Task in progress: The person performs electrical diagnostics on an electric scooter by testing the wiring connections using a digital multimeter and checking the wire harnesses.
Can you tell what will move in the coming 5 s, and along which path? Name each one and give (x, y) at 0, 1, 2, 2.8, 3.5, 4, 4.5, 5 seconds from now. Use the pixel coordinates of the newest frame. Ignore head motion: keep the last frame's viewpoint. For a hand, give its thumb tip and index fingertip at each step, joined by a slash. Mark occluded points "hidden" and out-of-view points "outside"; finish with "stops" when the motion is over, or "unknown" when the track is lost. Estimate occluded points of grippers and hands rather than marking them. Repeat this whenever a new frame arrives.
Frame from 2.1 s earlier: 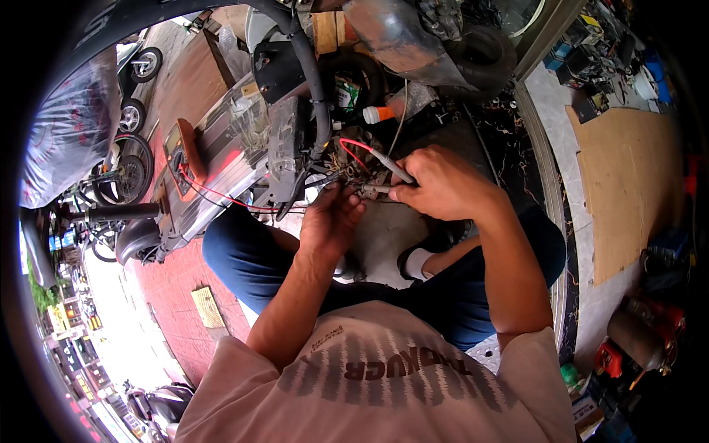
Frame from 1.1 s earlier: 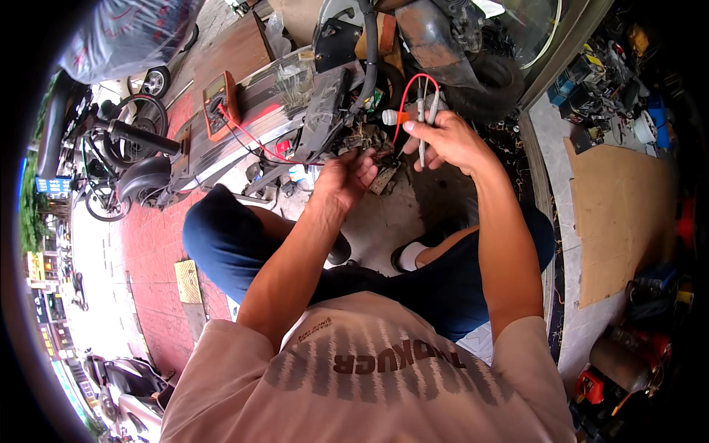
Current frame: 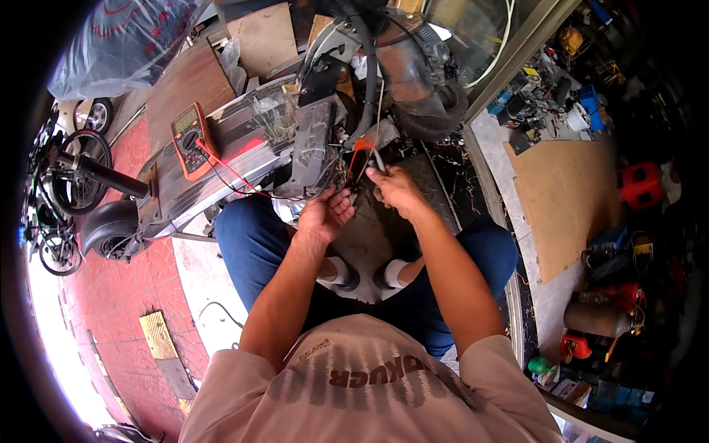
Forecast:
grey test probe with red lead: (379, 162) (371, 172) (370, 172) (368, 158) (378, 165) (369, 164) (366, 175) (375, 176)
grey test probe with black lead: (397, 189) (364, 190) (364, 189) (358, 213) (373, 204) (370, 204) (362, 181) (368, 181)
right hand: (368, 170)/(374, 180) (370, 189)/(372, 194) (373, 187)/(376, 194) (369, 168)/(369, 185) (369, 163)/(362, 165) (371, 165)/(361, 165) (371, 180)/(364, 173) (381, 179)/(374, 172)

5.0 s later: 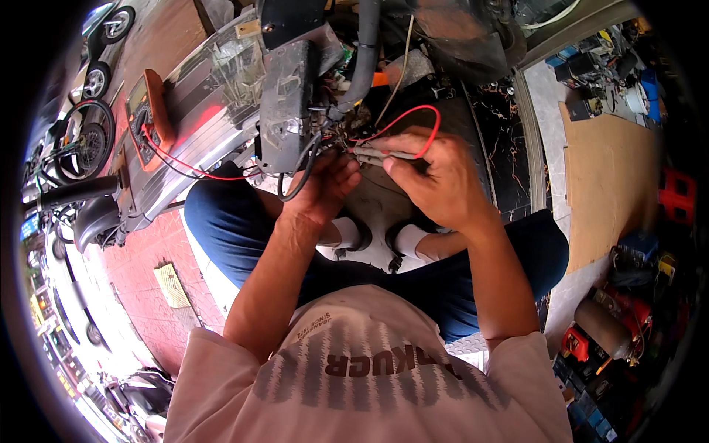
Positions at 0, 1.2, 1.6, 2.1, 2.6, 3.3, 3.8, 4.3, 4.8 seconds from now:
grey test probe with red lead: (385, 154) (387, 156) (398, 156) (391, 153) (393, 152) (384, 147) (384, 134) (379, 132) (385, 132)
grey test probe with black lead: (374, 162) (376, 160) (388, 162) (383, 162) (385, 160) (376, 155) (381, 140) (375, 137) (385, 139)
scooter wire harness with connector: (340, 146) (341, 146) (359, 157) (363, 154) (359, 155) (347, 148) (344, 134) (343, 131) (349, 134)
left hand: (327, 151)/(336, 149) (333, 151)/(341, 149) (339, 149)/(358, 142) (346, 146)/(361, 142) (338, 147)/(356, 145) (323, 144)/(341, 141) (326, 144)/(340, 136) (335, 214)/(342, 211) (339, 174)/(321, 161)
right hand: (394, 161)/(385, 146) (394, 161)/(384, 145) (399, 161)/(391, 147) (399, 159)/(391, 146) (396, 163)/(387, 146) (393, 152)/(391, 143) (397, 124)/(396, 134) (394, 123)/(395, 135) (396, 124)/(395, 129)

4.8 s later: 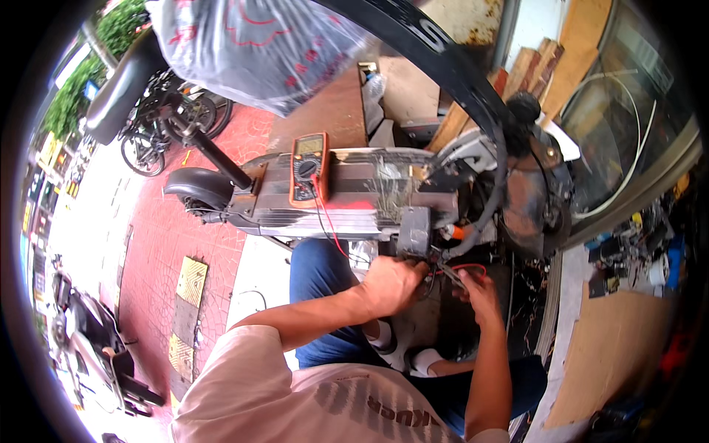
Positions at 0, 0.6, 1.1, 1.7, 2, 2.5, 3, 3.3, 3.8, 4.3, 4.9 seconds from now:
grey test probe with red lead: (452, 275) (454, 280) (451, 279) (445, 270) (446, 268) (450, 272) (455, 269) (455, 266) (459, 269) (472, 269) (472, 272)
scooter wire harness with connector: (432, 267) (429, 272) (431, 273) (426, 262) (423, 255) (425, 256) (427, 256) (426, 255) (421, 254) (435, 254) (441, 257)
left hand: (419, 288)/(413, 275) (409, 284)/(414, 272) (419, 285)/(418, 280) (429, 290)/(439, 294) (415, 254)/(430, 254) (422, 242)/(433, 243) (415, 248)/(429, 246) (419, 246)/(426, 248) (411, 247)/(428, 249) (423, 252)/(435, 250) (430, 253)/(441, 252)
right hand: (461, 272)/(458, 275) (461, 274)/(458, 277) (457, 276)/(454, 276) (447, 278)/(449, 274) (446, 274)/(448, 270) (451, 278)/(453, 275) (459, 277)/(459, 273) (459, 275)/(461, 271) (459, 273)/(462, 270) (474, 273)/(474, 269) (475, 277)/(473, 269)

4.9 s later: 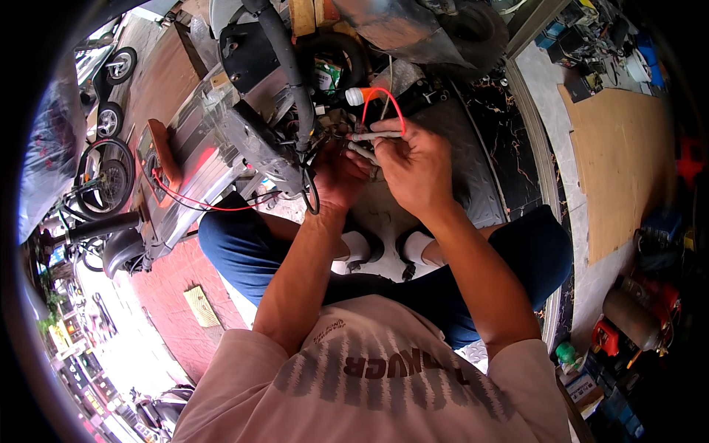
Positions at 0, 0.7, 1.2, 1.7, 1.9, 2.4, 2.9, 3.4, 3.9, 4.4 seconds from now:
grey test probe with red lead: (377, 135) (374, 140) (370, 156) (377, 153) (383, 152) (385, 152) (379, 145) (379, 146) (378, 146) (398, 138)
grey test probe with black lead: (364, 153) (365, 152) (360, 163) (370, 162) (377, 161) (379, 160) (379, 160) (374, 159) (382, 162) (400, 154)
scooter wire harness with connector: (337, 138) (340, 137) (342, 145) (355, 155) (359, 152) (363, 149) (358, 148) (347, 145) (352, 149) (363, 150)
left hand: (331, 139)/(343, 130) (336, 138)/(345, 129) (338, 140)/(350, 130) (341, 148)/(361, 136) (346, 143)/(360, 136) (348, 153)/(358, 142) (342, 148)/(356, 139) (338, 141)/(348, 134) (342, 147)/(353, 143) (367, 169)/(382, 170)
right hand: (383, 140)/(377, 131) (380, 147)/(373, 134) (369, 163)/(364, 146) (379, 160)/(365, 142) (382, 157)/(370, 140) (385, 155)/(377, 147) (391, 146)/(382, 148) (384, 147)/(374, 146) (395, 144)/(382, 140) (405, 136)/(390, 133)

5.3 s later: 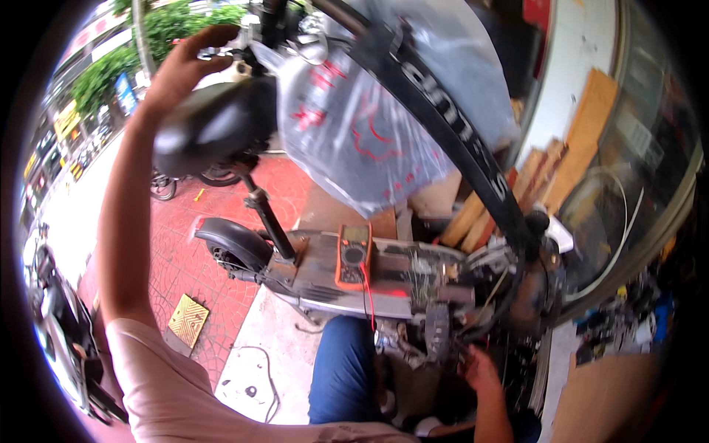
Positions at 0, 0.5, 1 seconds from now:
left hand: (231, 63)/(240, 39) (234, 69)/(235, 40) (250, 81)/(257, 52)

